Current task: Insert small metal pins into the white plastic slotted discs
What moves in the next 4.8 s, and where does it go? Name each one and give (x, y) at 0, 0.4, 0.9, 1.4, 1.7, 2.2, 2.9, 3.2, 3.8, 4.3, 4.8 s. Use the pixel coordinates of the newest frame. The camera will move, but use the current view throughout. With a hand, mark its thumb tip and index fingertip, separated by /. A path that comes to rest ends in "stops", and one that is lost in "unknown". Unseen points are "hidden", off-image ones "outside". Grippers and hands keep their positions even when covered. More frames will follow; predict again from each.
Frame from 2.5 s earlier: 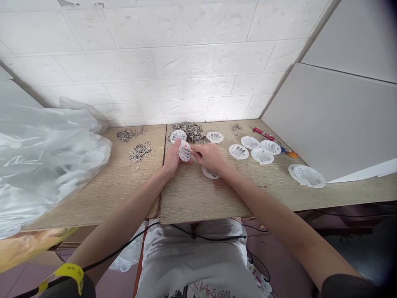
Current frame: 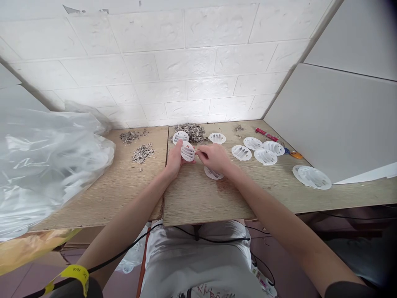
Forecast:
white plastic slotted disc: (187, 151) (188, 153) (188, 153) (192, 150) (196, 149) (195, 146) (195, 147) (195, 148) (196, 151) (196, 156) (186, 175)
thin stick-like hand tool: (200, 151) (200, 153) (199, 154) (208, 146) (209, 147) (211, 148) (209, 150) (208, 150) (207, 151) (208, 150) (210, 146)
left hand: (183, 138)/(192, 145) (186, 139)/(193, 148) (185, 140)/(193, 148) (190, 139)/(198, 145) (192, 143)/(197, 142) (193, 144)/(193, 141) (194, 148)/(191, 145) (194, 150)/(192, 145) (192, 151)/(192, 150) (191, 152)/(192, 152) (188, 170)/(189, 173)
right hand: (198, 152)/(201, 158) (200, 154)/(199, 158) (199, 155)/(197, 157) (203, 145)/(207, 154) (207, 147)/(210, 155) (207, 147)/(209, 154) (201, 146)/(199, 148) (202, 147)/(199, 150) (200, 148)/(196, 150) (201, 148)/(196, 147) (206, 144)/(199, 141)

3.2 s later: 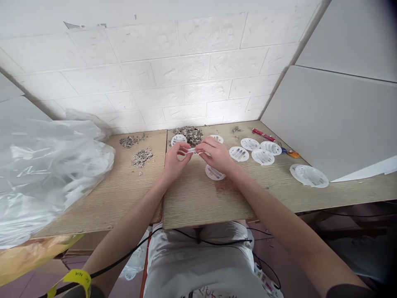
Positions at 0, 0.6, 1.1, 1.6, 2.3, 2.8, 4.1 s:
white plastic slotted disc: (192, 151) (193, 154) (194, 158) (185, 178) (184, 183) (185, 181) (189, 160)
left hand: (191, 153)/(190, 148) (190, 154)/(190, 153) (189, 155)/(190, 155) (187, 172)/(188, 175) (186, 178)/(188, 179) (182, 176)/(189, 179) (188, 159)/(189, 157)
right hand: (199, 150)/(196, 152) (197, 151)/(194, 153) (198, 151)/(193, 150) (203, 147)/(196, 144) (203, 148)/(196, 147) stops

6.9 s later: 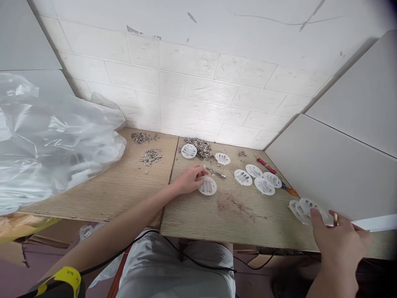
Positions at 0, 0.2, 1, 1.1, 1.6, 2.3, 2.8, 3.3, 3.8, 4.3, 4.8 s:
white plastic slotted disc: (207, 185) (207, 185) (207, 185) (207, 185) (207, 185) (206, 184) (206, 185) (206, 164) (205, 174) stops
thin stick-like hand tool: (335, 219) (337, 218) (217, 160) (216, 158) (207, 162) (207, 165) (219, 158) (223, 161) (214, 166) stops
left hand: (204, 179)/(208, 177) (205, 179)/(206, 178) (204, 170)/(206, 168) (203, 170)/(205, 168) (199, 183)/(209, 168) (199, 184)/(210, 170) (200, 180)/(205, 177) (199, 161)/(192, 162) (203, 166)/(203, 167) stops
right hand: (313, 211)/(327, 206) (320, 202)/(327, 196) (212, 160)/(212, 165) (209, 156)/(208, 161) (199, 163)/(194, 161) (200, 166)/(195, 165) (210, 161)/(208, 159) (211, 162)/(210, 159) (205, 166)/(202, 165) stops

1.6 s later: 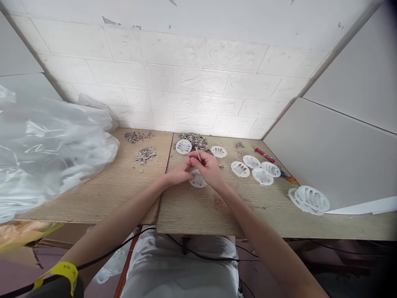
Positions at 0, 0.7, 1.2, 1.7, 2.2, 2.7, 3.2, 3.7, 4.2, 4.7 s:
white plastic slotted disc: (198, 179) (198, 178) (198, 180) (196, 159) (196, 168) (197, 168) (197, 170) stops
thin stick-like hand tool: (199, 156) (200, 159) (212, 152) (216, 154) (208, 160) (206, 163) stops
left hand: (193, 178)/(203, 162) (194, 179)/(205, 164) (196, 175)/(200, 172) (192, 156)/(185, 157) (197, 161)/(198, 162) stops
right hand: (191, 158)/(187, 157) (192, 161)/(188, 160) (203, 155)/(202, 153) (204, 156)/(204, 152) (198, 160)/(196, 160) (199, 161)/(194, 161) (199, 160)/(195, 160) (200, 160)/(196, 161) (199, 161)/(196, 161) (195, 161)/(197, 161)

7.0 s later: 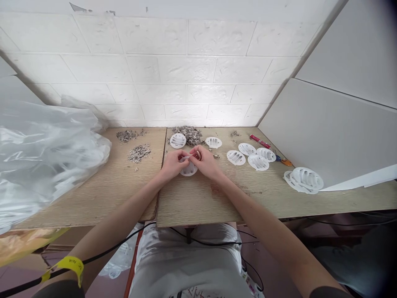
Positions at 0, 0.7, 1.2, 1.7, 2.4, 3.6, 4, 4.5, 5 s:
white plastic slotted disc: (188, 166) (188, 149) (188, 154) (188, 155) (188, 156) (187, 155) (189, 158) (189, 159) (187, 153)
thin stick-like hand tool: hidden (199, 151) (199, 156) (200, 156) (198, 157) (197, 159) (198, 159) (199, 161) (199, 157)
left hand: (190, 161)/(190, 158) (185, 144)/(189, 144) (189, 147)/(192, 150) (190, 147)/(194, 151) (189, 148)/(193, 152) (188, 148)/(189, 150) (193, 155)/(192, 153) (193, 155)/(192, 153) (185, 146)/(190, 149)
right hand: (191, 157)/(191, 155) (199, 147)/(195, 153) (195, 155)/(192, 157) (194, 155)/(193, 160) (193, 156)/(194, 165) (195, 158)/(196, 166) (196, 160)/(198, 168) (196, 161)/(197, 168) (193, 157)/(194, 165)

